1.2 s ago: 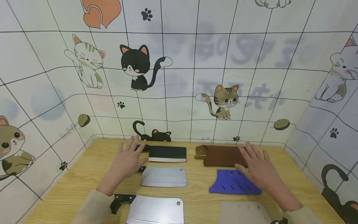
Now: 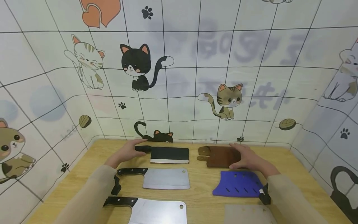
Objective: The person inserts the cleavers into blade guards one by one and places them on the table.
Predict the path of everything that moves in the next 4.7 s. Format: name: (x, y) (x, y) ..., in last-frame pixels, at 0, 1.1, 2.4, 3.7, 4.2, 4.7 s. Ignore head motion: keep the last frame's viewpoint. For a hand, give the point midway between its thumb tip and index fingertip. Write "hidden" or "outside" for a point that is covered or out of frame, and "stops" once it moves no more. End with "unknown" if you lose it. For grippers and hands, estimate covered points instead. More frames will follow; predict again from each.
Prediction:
black-bladed cleaver: (161, 154) (161, 153) (168, 152) (178, 152) (185, 151) (186, 150)
brown leather sheath: (227, 156) (226, 156) (221, 155) (211, 156) (208, 155) (207, 155)
left hand: (148, 147) (150, 150) (157, 148) (169, 148) (177, 148) (181, 148)
right hand: (231, 155) (227, 158) (223, 156) (212, 156) (209, 155) (207, 155)

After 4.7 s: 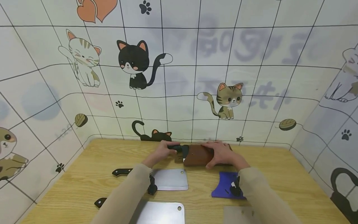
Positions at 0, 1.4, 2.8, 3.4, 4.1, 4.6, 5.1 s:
smaller steel cleaver with black handle: (158, 179) (158, 179) (158, 179) (155, 177) (161, 172) (167, 167) (168, 167)
blue plastic blade guard: (230, 185) (230, 185) (230, 185) (238, 187) (234, 184) (224, 183) (221, 184)
left hand: (180, 148) (168, 142) (132, 174) (134, 174) (140, 169) (145, 165) (146, 166)
right hand: (206, 155) (216, 153) (241, 186) (241, 187) (238, 185) (228, 184) (225, 184)

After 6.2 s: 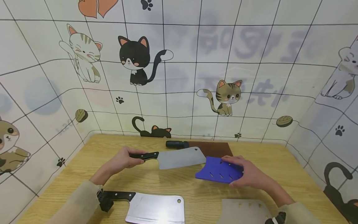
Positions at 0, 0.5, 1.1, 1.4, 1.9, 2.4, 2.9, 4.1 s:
smaller steel cleaver with black handle: (171, 159) (171, 165) (169, 175) (171, 171) (174, 169) (181, 168) (182, 172) (186, 171)
blue plastic blade guard: (222, 170) (223, 169) (219, 184) (219, 179) (217, 174) (216, 173) (213, 179) (210, 176)
left hand: (147, 158) (147, 162) (151, 164) (154, 161) (155, 163) (162, 163) (164, 167) (169, 168)
right hand: (227, 172) (229, 170) (226, 181) (225, 178) (224, 175) (224, 174) (220, 180) (218, 177)

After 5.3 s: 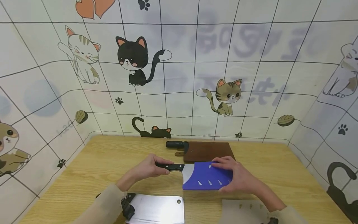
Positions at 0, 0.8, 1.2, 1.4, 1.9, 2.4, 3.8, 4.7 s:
larger steel cleaver with black handle: (145, 208) (145, 208) (145, 208) (145, 208) (145, 208) (145, 208) (145, 208) (148, 215)
left hand: (174, 170) (176, 167) (173, 171) (174, 171) (171, 172) (169, 170) (125, 196) (125, 202)
right hand: (216, 178) (216, 175) (215, 179) (216, 180) (214, 180) (215, 179) (247, 213) (250, 212)

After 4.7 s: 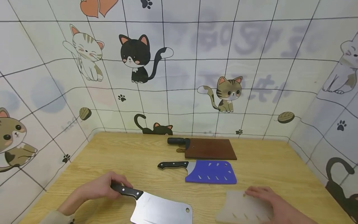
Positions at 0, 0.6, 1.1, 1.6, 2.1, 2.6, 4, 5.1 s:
larger steel cleaver with black handle: (150, 207) (159, 178) (164, 171) (164, 173) (163, 173) (166, 170) (167, 181) (170, 185)
translucent white blade guard: (247, 208) (234, 194) (224, 187) (223, 189) (223, 184) (222, 184) (223, 185) (217, 190)
left hand: (129, 195) (135, 175) (140, 170) (139, 172) (138, 173) (142, 172) (143, 173) (147, 176)
right hand: (250, 206) (240, 195) (232, 189) (230, 191) (230, 187) (228, 186) (232, 186) (221, 191)

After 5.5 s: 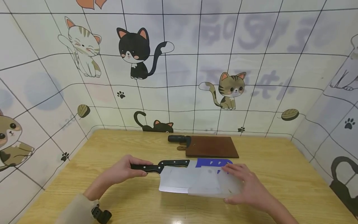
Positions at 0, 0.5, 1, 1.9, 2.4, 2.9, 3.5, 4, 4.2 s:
larger steel cleaver with black handle: (176, 178) (178, 182) (181, 180) (189, 180) (192, 178) (194, 181) (196, 182) (197, 186) (199, 186)
translucent white blade guard: (218, 182) (216, 188) (214, 186) (217, 185) (214, 182) (214, 186) (213, 184) (213, 190) (213, 190)
left hand: (152, 171) (154, 173) (158, 171) (166, 171) (169, 172) (170, 173) (174, 176) (174, 179) (177, 180)
right hand: (224, 183) (222, 188) (222, 187) (227, 185) (224, 184) (224, 187) (222, 185) (222, 191) (221, 191)

